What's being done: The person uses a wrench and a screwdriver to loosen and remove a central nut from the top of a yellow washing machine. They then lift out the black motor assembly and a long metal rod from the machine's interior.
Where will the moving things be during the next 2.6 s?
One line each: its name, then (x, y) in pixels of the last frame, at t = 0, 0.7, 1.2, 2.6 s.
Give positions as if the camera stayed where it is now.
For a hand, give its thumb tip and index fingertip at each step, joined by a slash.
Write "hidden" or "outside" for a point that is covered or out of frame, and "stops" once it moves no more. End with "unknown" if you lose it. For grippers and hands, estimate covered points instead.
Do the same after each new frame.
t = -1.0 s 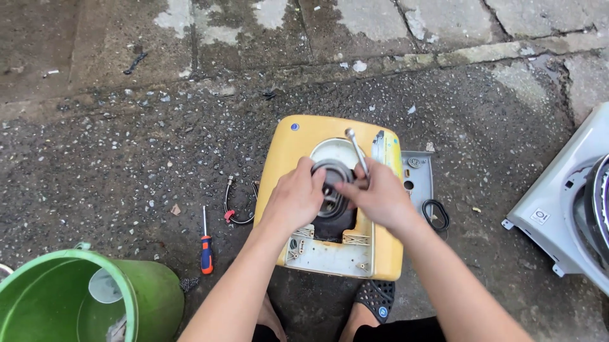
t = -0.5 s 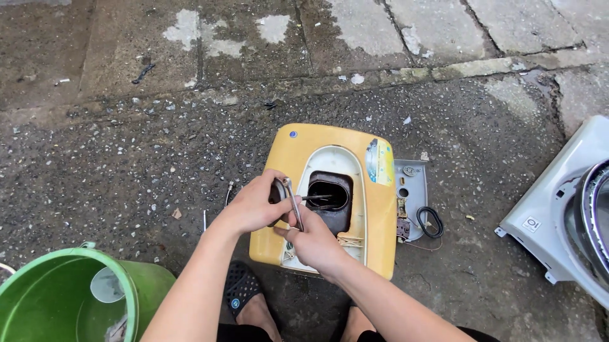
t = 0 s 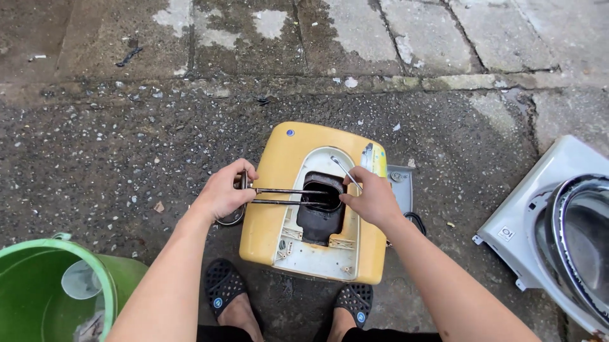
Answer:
black heating element with round metal flange: (281, 197) (311, 174) (357, 133) (346, 177)
silver L-shaped socket wrench: (348, 176) (356, 160) (387, 140) (413, 150)
left hand: (253, 198)/(252, 181) (256, 170)/(264, 150) (248, 102)/(266, 99) (341, 159)/(325, 164)
right hand: (345, 200)/(347, 186) (353, 181)/(356, 163) (383, 149)/(384, 173) (386, 184)/(404, 181)

